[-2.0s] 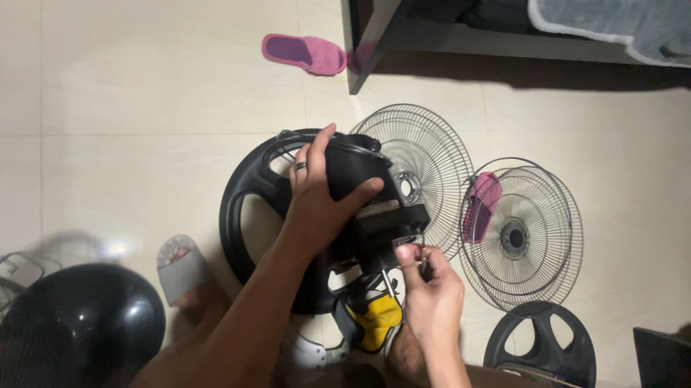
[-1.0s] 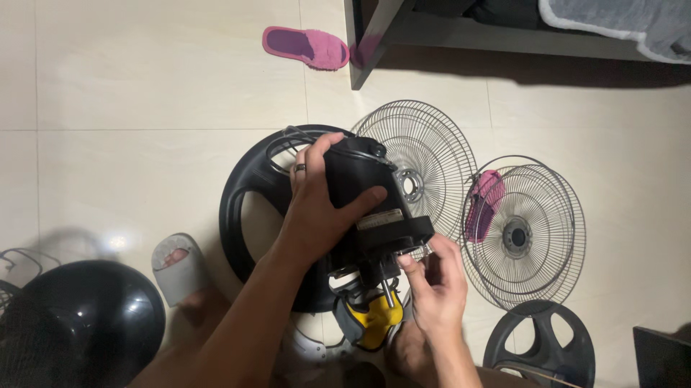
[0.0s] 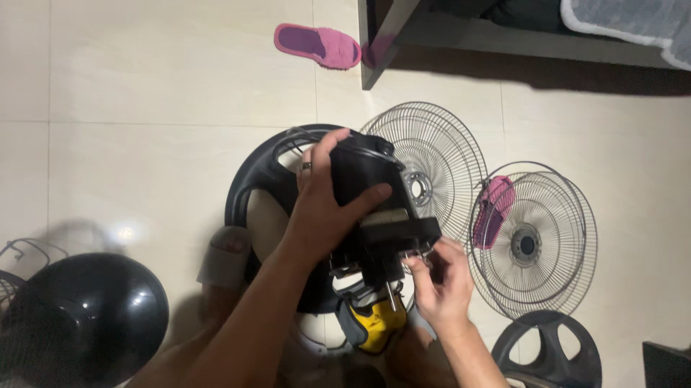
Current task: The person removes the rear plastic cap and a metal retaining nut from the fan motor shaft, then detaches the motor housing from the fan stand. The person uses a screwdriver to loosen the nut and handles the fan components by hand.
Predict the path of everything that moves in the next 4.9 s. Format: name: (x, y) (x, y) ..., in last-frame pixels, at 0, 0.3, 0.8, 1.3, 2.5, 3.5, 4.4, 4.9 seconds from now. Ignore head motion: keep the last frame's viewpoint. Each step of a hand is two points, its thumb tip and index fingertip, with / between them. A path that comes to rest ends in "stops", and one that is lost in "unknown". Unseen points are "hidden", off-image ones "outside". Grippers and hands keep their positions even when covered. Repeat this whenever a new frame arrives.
black fan motor head: (375, 208) (374, 205) (376, 198) (374, 203) (376, 186) (372, 187) (384, 192) (382, 203)
small metal screwdriver: (421, 255) (421, 257) (424, 246) (421, 250) (425, 231) (421, 235) (430, 231) (423, 231)
left hand: (386, 194)/(341, 130) (385, 192)/(341, 127) (389, 186)/(338, 120) (383, 184)/(335, 121) (384, 177)/(339, 163) (381, 170)/(358, 165) (394, 172)/(379, 182) (397, 173)/(346, 131)
right hand: (410, 257)/(435, 244) (410, 255)/(436, 245) (409, 252)/(424, 240) (405, 252)/(418, 238) (406, 231)/(426, 216) (404, 237)/(420, 219) (412, 229)/(423, 208) (406, 238)/(418, 208)

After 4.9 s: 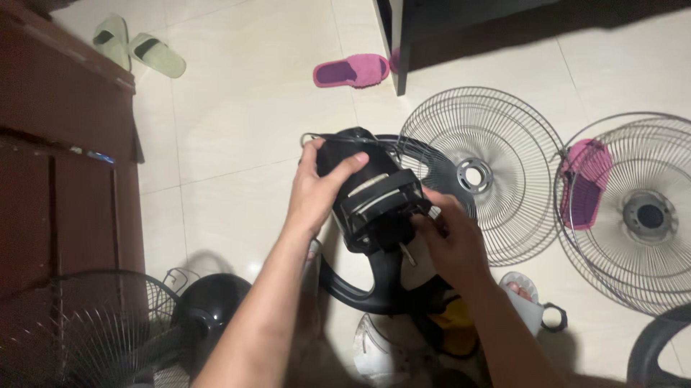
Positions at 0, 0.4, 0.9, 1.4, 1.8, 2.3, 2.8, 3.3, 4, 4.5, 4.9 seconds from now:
black fan motor head: (369, 190) (371, 187) (369, 187) (369, 185) (368, 185) (368, 185) (369, 185) (380, 182) (372, 184) (362, 181) (353, 178)
small metal screwdriver: (430, 210) (432, 213) (435, 227) (436, 235) (425, 227) (426, 223) (420, 220) (440, 225) (423, 233) (412, 250) (407, 256)
right hand: (413, 220)/(419, 189) (414, 218)/(420, 197) (443, 234)/(443, 219) (444, 256)/(446, 251) (439, 245)/(440, 245) (434, 241)/(437, 242) (427, 242)/(443, 241) (455, 227)/(447, 245) (439, 238)/(429, 255) (422, 244)/(406, 260) (416, 248)/(405, 270)

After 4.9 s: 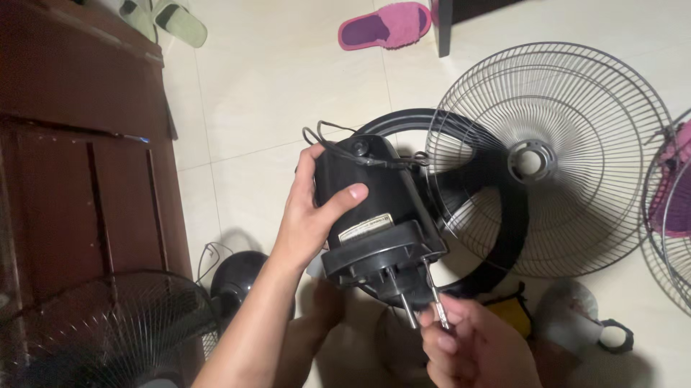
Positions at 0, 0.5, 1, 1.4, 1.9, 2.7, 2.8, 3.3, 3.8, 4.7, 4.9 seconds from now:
black fan motor head: (371, 213) (368, 214) (375, 219) (378, 217) (380, 224) (392, 233) (392, 235) (391, 230) (395, 225) stops
small metal screwdriver: (438, 304) (439, 297) (455, 329) (465, 338) (465, 316) (459, 307) (461, 310) (456, 315) (481, 294) (462, 301) (456, 302)
left hand: (361, 191)/(340, 154) (362, 196)/(339, 152) (367, 202)/(345, 152) (367, 200)/(345, 154) (371, 203)/(341, 156) (379, 211)/(336, 158) (377, 212)/(336, 160) (372, 213)/(337, 158) (377, 216)/(338, 160) (377, 209)/(339, 155) (372, 208)/(345, 155)
right hand: (451, 295)/(434, 323) (454, 306)/(442, 327) (463, 324)/(465, 338) (462, 333)/(465, 341) (472, 328)/(479, 321) (464, 328)/(480, 343) (467, 324)/(480, 344) (479, 320)/(475, 328) (488, 306)/(494, 326) (474, 307)/(463, 308) (468, 316)/(464, 313)

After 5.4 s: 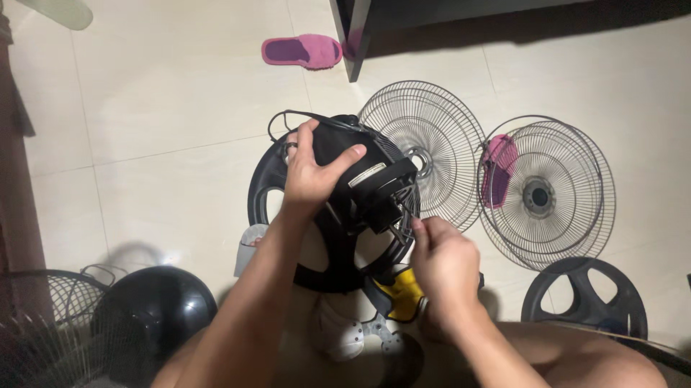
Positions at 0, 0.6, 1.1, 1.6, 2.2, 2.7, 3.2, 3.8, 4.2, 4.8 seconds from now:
black fan motor head: (362, 172) (363, 166) (360, 178) (347, 171) (332, 162) (325, 170) (331, 179) (347, 181) (341, 198) (354, 192)
small metal screwdriver: (411, 218) (410, 218) (396, 243) hidden hidden hidden hidden (405, 222) (403, 260) (402, 257)
left hand: (359, 155)/(315, 125) (364, 141)/(313, 122) (340, 224)/(294, 167) (372, 255)/(309, 173) (358, 229)/(280, 173) (355, 227)/(282, 177) (332, 217)/(284, 194) (358, 210)/(302, 171) (354, 190)/(292, 153) (362, 180)/(292, 142)
right hand: (419, 222)/(425, 234) (417, 226)/(400, 229) (404, 248)/(396, 255) (398, 200)/(364, 114) (370, 217)/(336, 129) (377, 233)/(336, 150) (373, 243)/(344, 165) (420, 234)/(408, 235) (417, 274)/(404, 277) (411, 265)/(395, 271)

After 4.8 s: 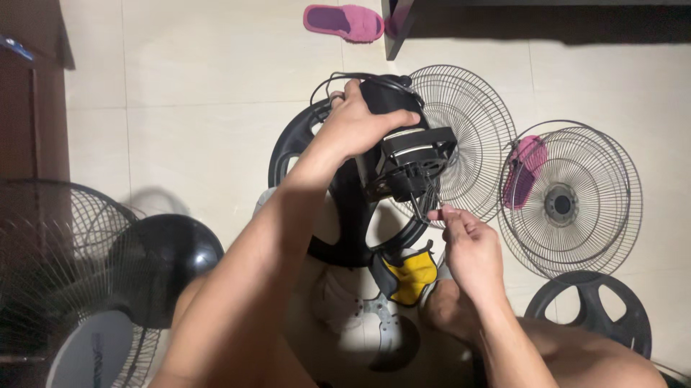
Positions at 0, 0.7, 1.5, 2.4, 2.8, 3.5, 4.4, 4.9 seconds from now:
small metal screwdriver: (438, 205) (437, 202) (439, 198) (437, 197) (439, 197) (435, 191) stops
right hand: (447, 212)/(429, 218) (447, 207)/(428, 214) (448, 204)/(430, 214) (448, 208)/(429, 212) (451, 208)/(430, 212) (445, 196)/(440, 217) (439, 194)/(445, 197) (440, 197)/(442, 198)

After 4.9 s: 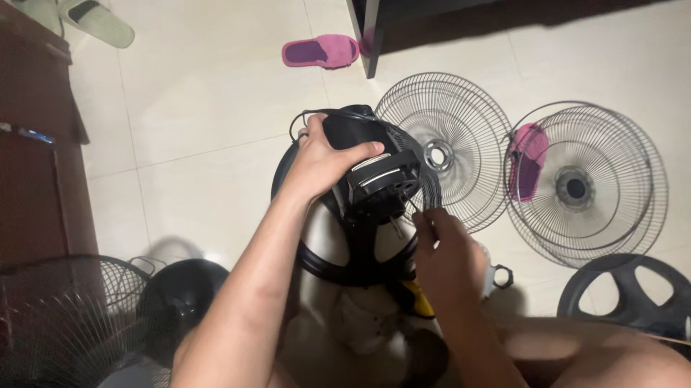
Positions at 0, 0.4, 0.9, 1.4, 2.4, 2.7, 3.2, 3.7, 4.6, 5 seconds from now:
small metal screwdriver: (416, 209) (419, 217) (423, 225) (420, 236) (479, 246) (445, 287) (465, 269) (491, 244) (485, 236) (482, 249)
left hand: (378, 149)/(326, 118) (372, 138)/(329, 122) (381, 157)/(325, 120) (376, 164)/(316, 124) (376, 156)/(319, 119) (375, 151)/(315, 116) (278, 198)/(268, 206) (391, 268)/(370, 293) (406, 274)/(406, 265) (406, 292)/(402, 286)
right hand: (419, 218)/(423, 218) (430, 233)/(429, 246) (435, 232)/(425, 258) (430, 242)/(417, 264) (481, 255)/(466, 265) (448, 280)/(443, 282) (465, 292)/(461, 287) (501, 251)/(500, 250) (510, 268)/(499, 255) (505, 274)/(506, 272)

